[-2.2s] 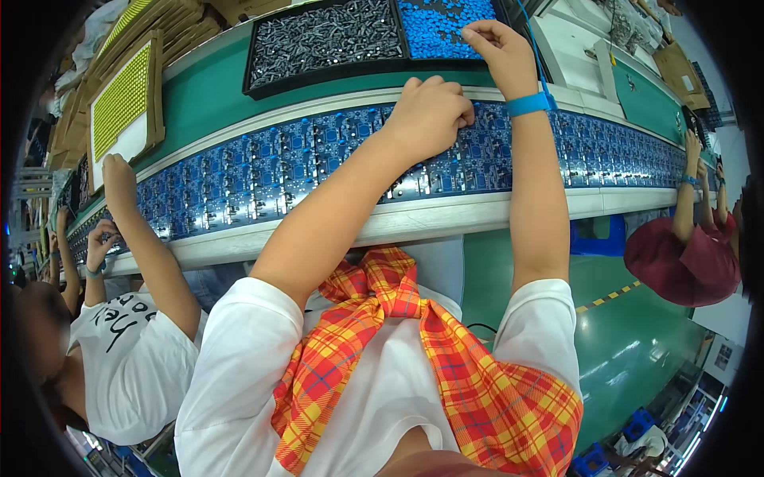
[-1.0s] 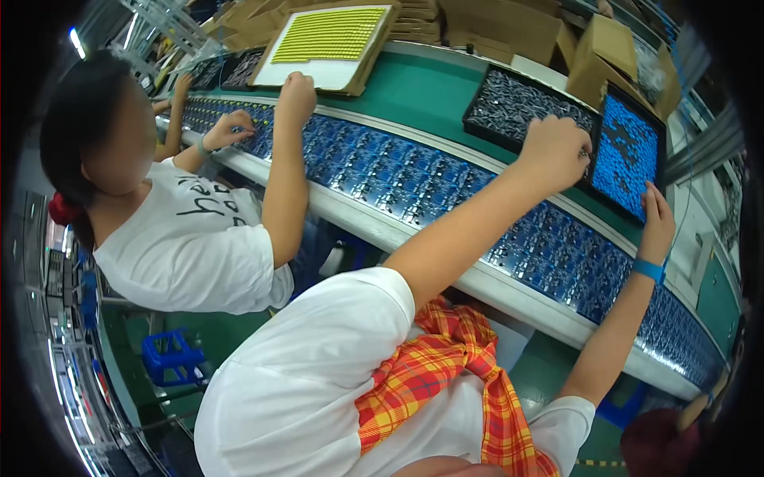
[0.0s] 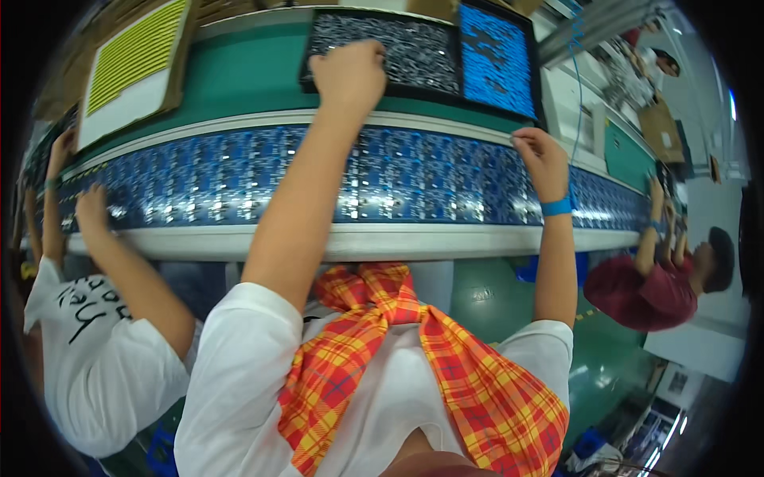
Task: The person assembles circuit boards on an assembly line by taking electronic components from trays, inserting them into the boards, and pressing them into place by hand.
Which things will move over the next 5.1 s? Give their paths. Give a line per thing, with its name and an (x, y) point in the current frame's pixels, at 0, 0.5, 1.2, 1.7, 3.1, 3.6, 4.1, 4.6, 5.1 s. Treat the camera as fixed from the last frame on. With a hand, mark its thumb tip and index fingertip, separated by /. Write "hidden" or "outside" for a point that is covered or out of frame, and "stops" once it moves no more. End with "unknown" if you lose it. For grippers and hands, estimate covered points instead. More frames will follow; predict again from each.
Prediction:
small blue disc capacitor: (514, 136) (500, 171) hidden hidden hidden hidden hidden hidden hidden
small black cylindrical capacitor: hidden (403, 49) (489, 151) (488, 176) hidden hidden hidden hidden hidden
small blue disc capacitor: hidden hidden hidden hidden (528, 152) (496, 197) (496, 194) hidden hidden
small black cylindrical capacitor: hidden hidden hidden hidden hidden (413, 48) (485, 128) (480, 147) (487, 209)
left hand: (376, 56)/(379, 54) (394, 49)/(400, 46) (485, 149)/(489, 145) (486, 173)/(488, 171) (378, 60)/(369, 52) (407, 50)/(401, 43) (480, 124)/(479, 115) (476, 143)/(478, 137) (485, 203)/(486, 203)
right hand: (519, 138)/(519, 132) (507, 173)/(504, 167) (505, 172)/(499, 167) (517, 112)/(513, 102) (535, 157)/(528, 150) (505, 198)/(501, 188) (503, 196)/(499, 192) (502, 201)/(497, 197) (488, 90)/(494, 86)

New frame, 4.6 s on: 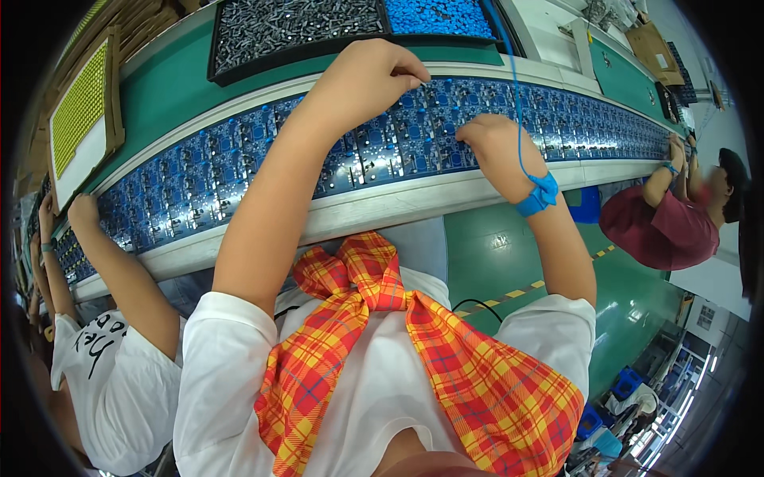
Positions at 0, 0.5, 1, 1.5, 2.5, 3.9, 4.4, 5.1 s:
small black cylindrical capacitor: (424, 83) (448, 153) hidden hidden hidden hidden hidden hidden
left hand: (416, 80)/(419, 72) (444, 147)/(446, 146) (442, 158)/(441, 162) (438, 157)/(439, 162) (285, 26)/(280, 24) (468, 81)/(467, 75) (448, 93)/(452, 96) (451, 95)/(460, 99)
right hand: (470, 140)/(464, 136) (425, 21)/(432, 15) (418, 7)/(420, 8) (432, 1)/(436, 3) (488, 96)/(484, 89) (491, 60)/(485, 51) (429, 15)/(430, 12) (445, 10)/(448, 10)

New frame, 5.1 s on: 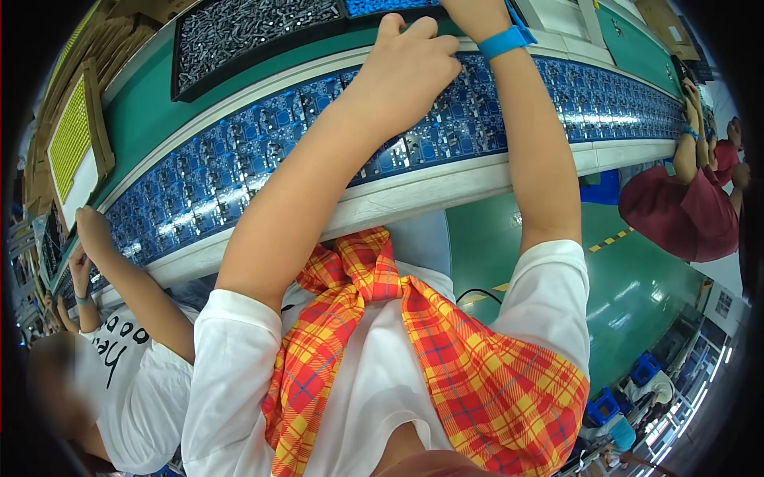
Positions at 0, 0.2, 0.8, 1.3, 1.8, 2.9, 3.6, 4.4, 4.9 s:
small blue disc capacitor: hidden hidden hidden outside outside outside (513, 98) (518, 151) (520, 149)
right hand: outside outside outside outside outside outside (520, 97)/(517, 92) (517, 154)/(520, 146) (521, 152)/(526, 145)

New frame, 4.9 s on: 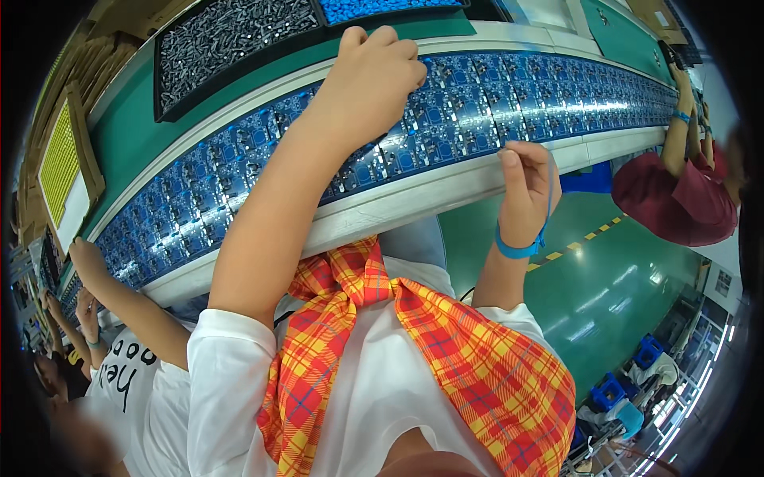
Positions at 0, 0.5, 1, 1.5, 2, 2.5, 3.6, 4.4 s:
small blue disc capacitor: (503, 148) (449, 83) (439, 87) hidden hidden hidden hidden hidden
small black cylindrical capacitor: hidden hidden hidden hidden (362, 24) (360, 25) (386, 16) (387, 16)
left hand: (402, 80)/(416, 84) (278, 17)/(268, 6) (251, 15)/(246, 13) outside (352, 24)/(353, 16) (351, 27)/(350, 20) (378, 16)/(377, 7) (376, 18)/(379, 10)
right hand: (504, 151)/(508, 143) (461, 83)/(454, 73) (449, 84)/(445, 78) (446, 84)/(439, 80) (434, 100)/(430, 94) (620, 432)/outside (570, 473)/outside outside

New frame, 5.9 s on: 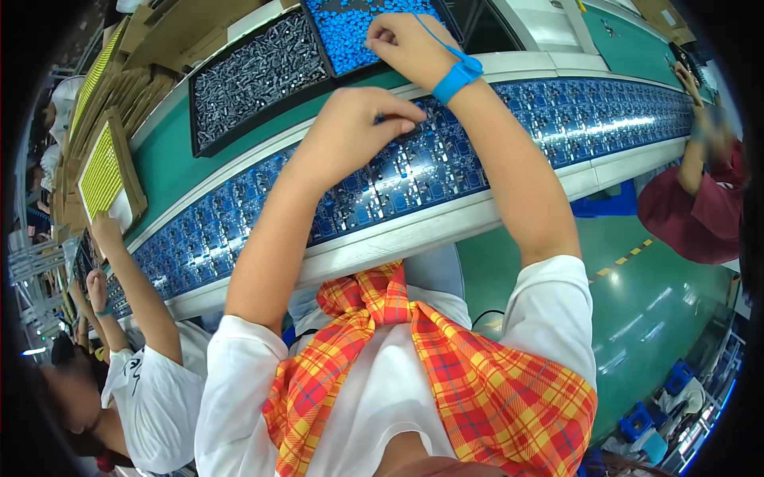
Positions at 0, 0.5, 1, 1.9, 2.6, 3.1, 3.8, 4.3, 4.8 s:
small black cylindrical capacitor: (420, 123) (416, 161) hidden hidden hidden hidden hidden hidden hidden
small blue disc capacitor: hidden hidden hidden hidden (478, 79) (447, 158) hidden hidden hidden
small black cylindrical capacitor: hidden hidden hidden hidden hidden hidden hidden (355, 120) (369, 129)
left hand: (409, 126)/(419, 116) (406, 159)/(412, 160) (406, 165)/(413, 164) (395, 161)/(416, 163) (260, 82)/(254, 62) (238, 91)/(234, 93) (358, 108)/(360, 103) (344, 120)/(346, 111) (355, 129)/(361, 123)
right hand: (367, 43)/(372, 41) (382, 25)/(389, 26) (389, 20)/(399, 21) (412, 4)/(415, 7) (483, 84)/(477, 72) (461, 160)/(447, 154) (458, 168)/(441, 160) (404, 40)/(405, 30) (393, 37)/(394, 36)

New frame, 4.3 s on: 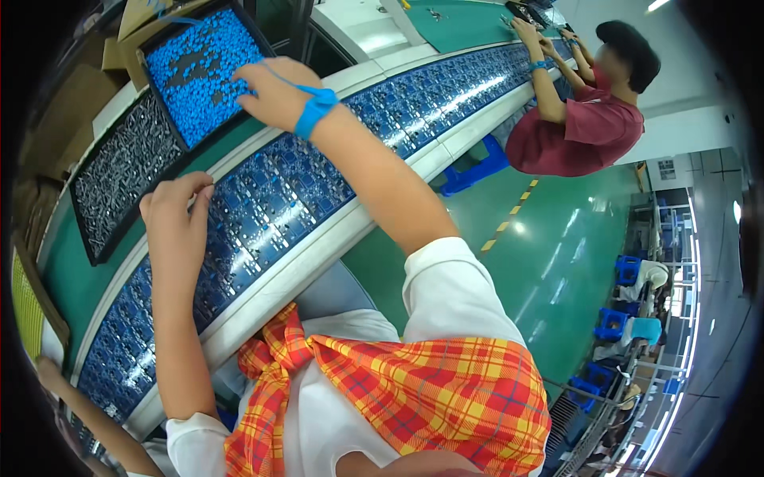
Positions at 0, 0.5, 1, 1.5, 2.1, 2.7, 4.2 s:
small black cylindrical capacitor: (214, 186) (228, 190) (244, 190) (260, 206) hidden hidden hidden
left hand: (204, 189)/(205, 180) (217, 194)/(221, 186) (235, 196)/(237, 186) (249, 210)/(253, 194) (280, 239)/(296, 229) (281, 246)/(296, 236) (128, 169)/(123, 163)
right hand: (240, 95)/(240, 84) (231, 95)/(232, 94) (239, 80)/(236, 74) (245, 70)/(241, 64) (238, 75)/(235, 70) (232, 68)/(230, 66) (303, 124)/(297, 122)

